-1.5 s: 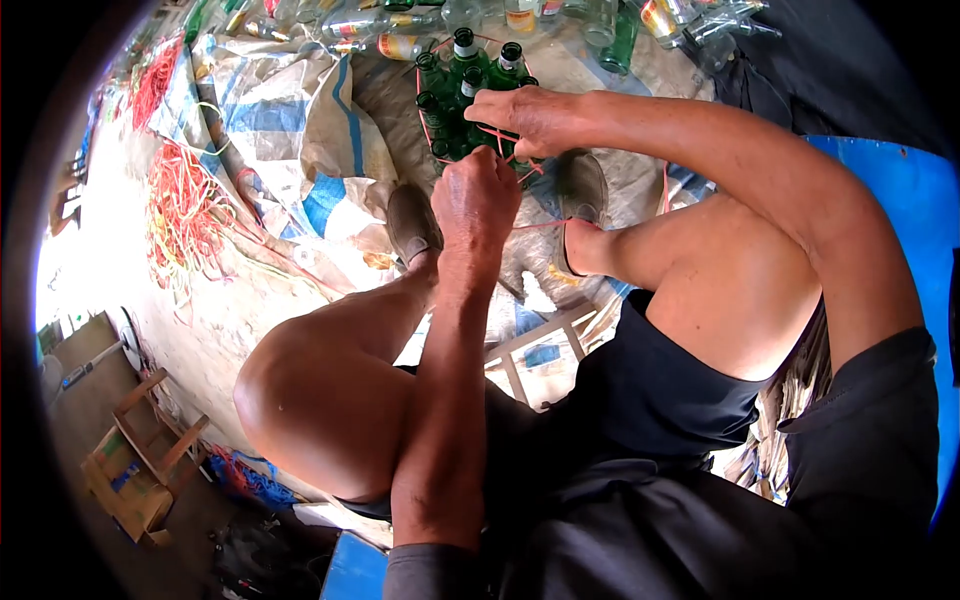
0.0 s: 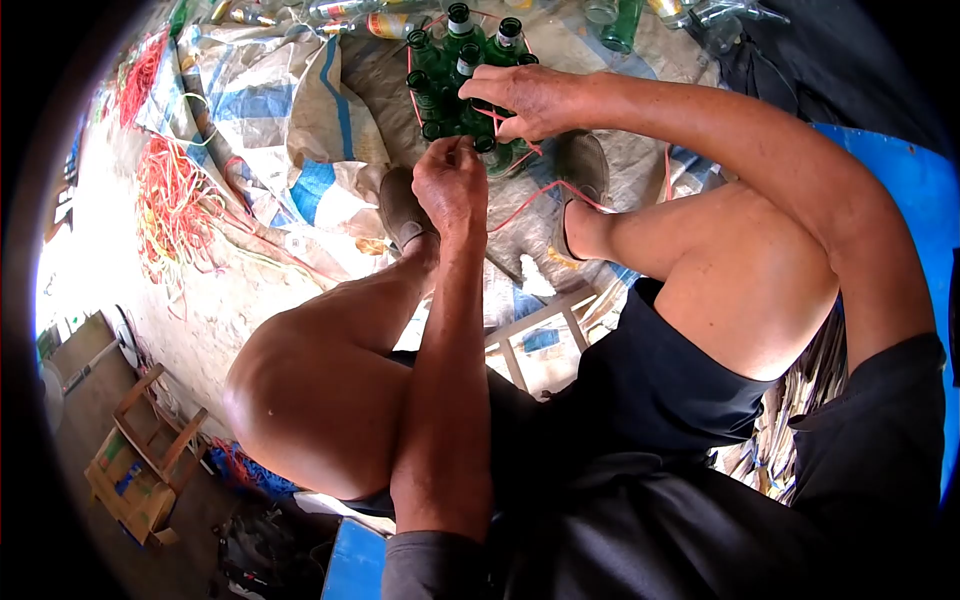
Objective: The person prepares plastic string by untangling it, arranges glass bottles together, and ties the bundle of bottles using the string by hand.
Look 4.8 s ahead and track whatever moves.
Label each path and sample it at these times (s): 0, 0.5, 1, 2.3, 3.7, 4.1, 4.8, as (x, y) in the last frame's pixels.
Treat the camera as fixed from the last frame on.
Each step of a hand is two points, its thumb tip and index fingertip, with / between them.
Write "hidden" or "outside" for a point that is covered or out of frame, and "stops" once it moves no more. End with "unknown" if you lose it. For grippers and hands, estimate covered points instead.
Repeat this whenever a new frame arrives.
bundle of green glass bottles: (468, 82) (467, 89) (465, 91) (449, 89) (450, 89) (458, 89) (462, 95)
pink plastic string: (495, 123) (488, 123) (477, 144) (464, 148) (474, 129) (476, 128) (462, 132)
left hand: (465, 140)/(464, 142) (464, 152)/(466, 153) (465, 157)/(467, 156) (454, 144)/(462, 158) (457, 144)/(466, 152) (458, 145)/(465, 153) (436, 148)/(435, 152)
right hand: (497, 133)/(470, 103) (502, 130)/(462, 99) (501, 131)/(459, 98) (481, 127)/(474, 130) (479, 78)/(482, 71) (481, 71)/(478, 74) (477, 95)/(490, 83)

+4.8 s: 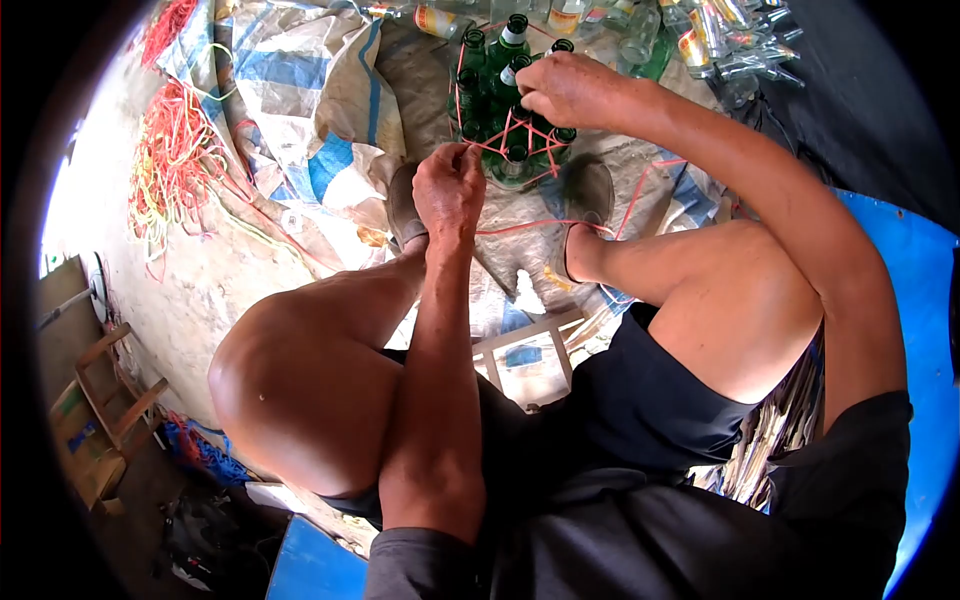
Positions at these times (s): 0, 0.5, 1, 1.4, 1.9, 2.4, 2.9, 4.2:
pink plastic string: (502, 138) (493, 143) (502, 139) (500, 137) (497, 141) (503, 135) (509, 148) (521, 161)
left hand: (474, 148)/(470, 152) (465, 144)/(462, 146) (476, 124)/(466, 127) (469, 100)/(468, 104) (459, 110)/(460, 107) (460, 125)/(461, 126) (465, 143)/(465, 139) (520, 164)/(517, 165)
right hand: (526, 106)/(538, 97) (513, 165)/(524, 144) (515, 163)/(518, 150) (512, 161)/(519, 146) (512, 162)/(525, 154) (505, 163)/(523, 152) (531, 167)/(541, 157) (556, 126)/(539, 130)

